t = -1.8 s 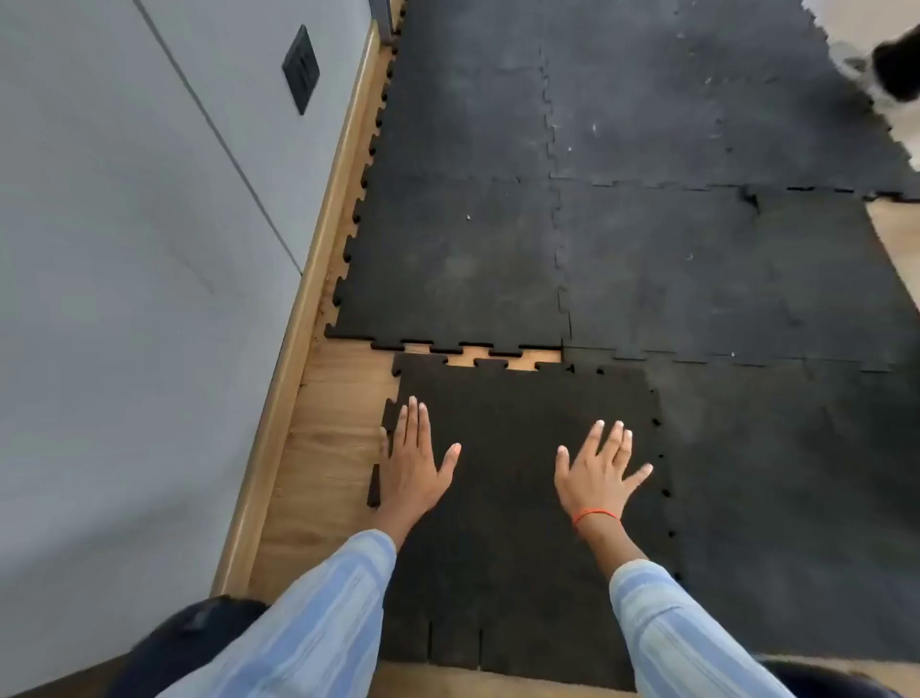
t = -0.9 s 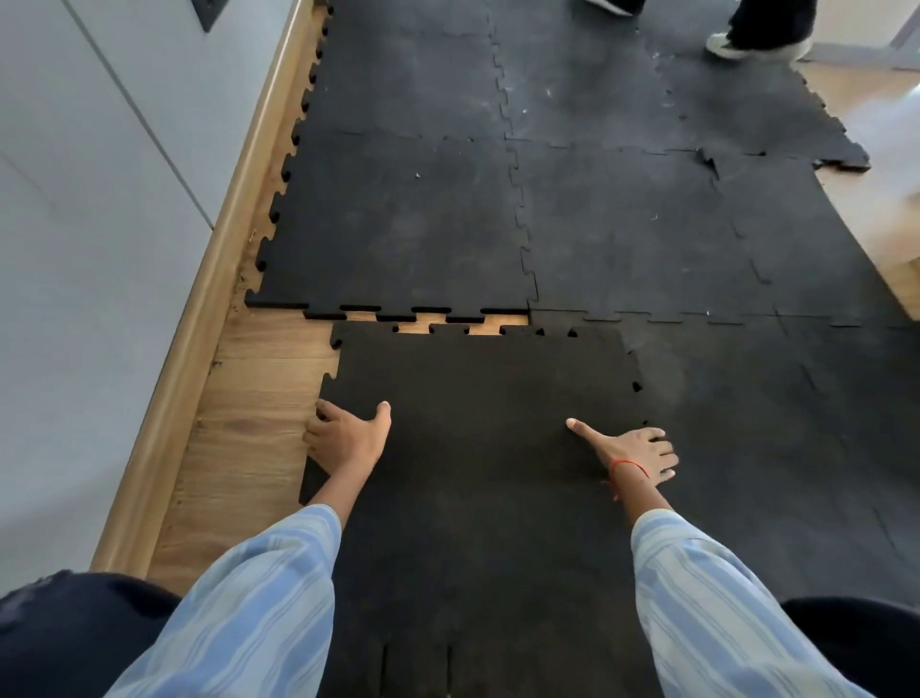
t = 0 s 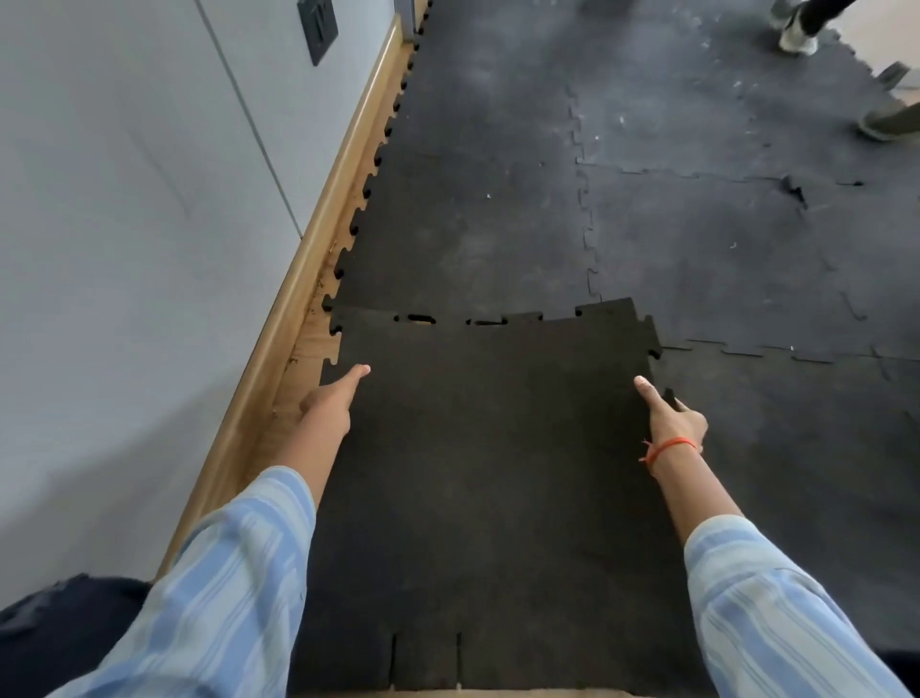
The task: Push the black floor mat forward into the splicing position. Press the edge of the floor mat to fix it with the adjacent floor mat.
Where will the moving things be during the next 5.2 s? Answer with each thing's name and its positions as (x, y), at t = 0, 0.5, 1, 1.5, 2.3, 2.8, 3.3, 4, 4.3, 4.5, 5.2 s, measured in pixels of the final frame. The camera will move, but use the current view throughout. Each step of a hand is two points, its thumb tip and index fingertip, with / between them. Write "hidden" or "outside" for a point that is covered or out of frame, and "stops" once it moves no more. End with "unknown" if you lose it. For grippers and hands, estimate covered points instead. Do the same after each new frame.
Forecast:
black interlocking floor mat: (492, 478) (470, 464) (468, 462) (457, 464) (455, 456) (453, 457) (450, 458) (452, 456) (452, 457) (451, 457) (443, 459)
left hand: (372, 363)/(328, 394) (400, 385)/(332, 381) (424, 392)/(363, 344) (412, 378)/(365, 317) (397, 371)/(365, 303) (395, 361)/(328, 321) (410, 354)/(374, 312) (436, 351)/(431, 321) (437, 351)/(434, 321) (437, 349)/(435, 319) (484, 362)/(485, 330)
right hand: (639, 373)/(666, 402) (574, 414)/(591, 414) (554, 386)/(617, 405) (520, 392)/(585, 351) (473, 389)/(502, 308) (473, 388)/(510, 315) (459, 389)/(492, 314) (461, 389)/(494, 322) (461, 389)/(494, 325) (461, 389)/(492, 324) (478, 390)/(507, 324)

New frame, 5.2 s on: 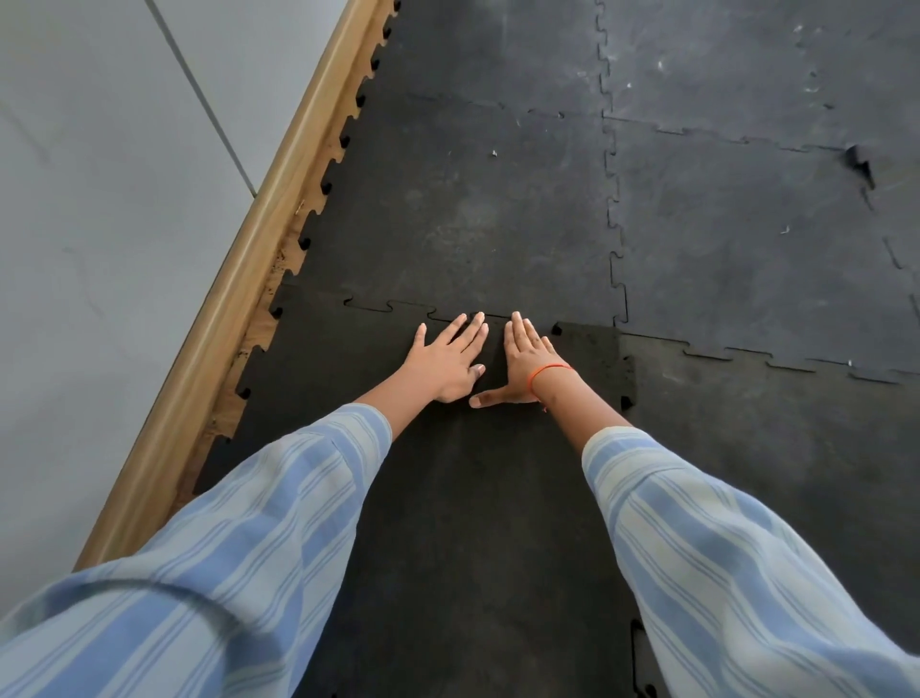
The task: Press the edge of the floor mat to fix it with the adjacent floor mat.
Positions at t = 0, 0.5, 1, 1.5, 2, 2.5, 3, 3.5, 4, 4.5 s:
black interlocking floor mat: (424, 486) (417, 493) (414, 493) (411, 485) (415, 496) (412, 497) (410, 499) (408, 498) (407, 496) (424, 502)
left hand: (480, 365)/(482, 324) (547, 370)/(549, 327) (559, 374)/(559, 324) (561, 372)/(560, 328) (573, 403)/(576, 362) (573, 401)/(577, 359) (573, 401)/(579, 361) (581, 400)/(583, 361) (617, 459)/(605, 402) (618, 443)/(631, 393)
right hand: (471, 402)/(510, 318) (555, 395)/(602, 327) (551, 394)/(594, 327) (553, 388)/(600, 329) (602, 395)/(633, 364) (627, 394)/(632, 367) (628, 392)/(630, 361) (621, 406)/(635, 371) (633, 469)/(648, 435) (631, 475)/(638, 433)

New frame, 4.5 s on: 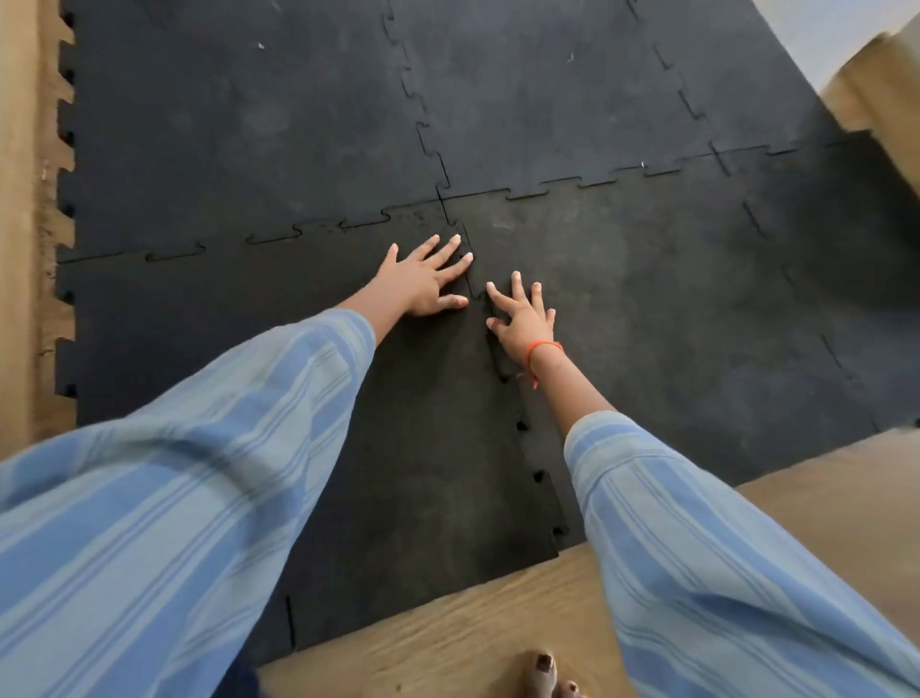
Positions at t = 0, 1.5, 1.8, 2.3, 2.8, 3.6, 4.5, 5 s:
black interlocking floor mat: (319, 420) (295, 407) (294, 406) (288, 399) (290, 398) (308, 406) stops
left hand: (469, 297)/(469, 250) (522, 439)/(476, 323) (531, 462)/(488, 342) (532, 483)/(495, 354) (482, 380)/(484, 333) (435, 292)/(435, 254) (315, 275)/(299, 234) (250, 286)/(160, 244)
right hand: (490, 321)/(488, 284) (547, 453)/(555, 406) (554, 484)/(570, 428) (537, 506)/(559, 446) (493, 467)/(513, 419) (458, 320)/(471, 282) (368, 258)/(361, 224) (282, 291)/(290, 234)

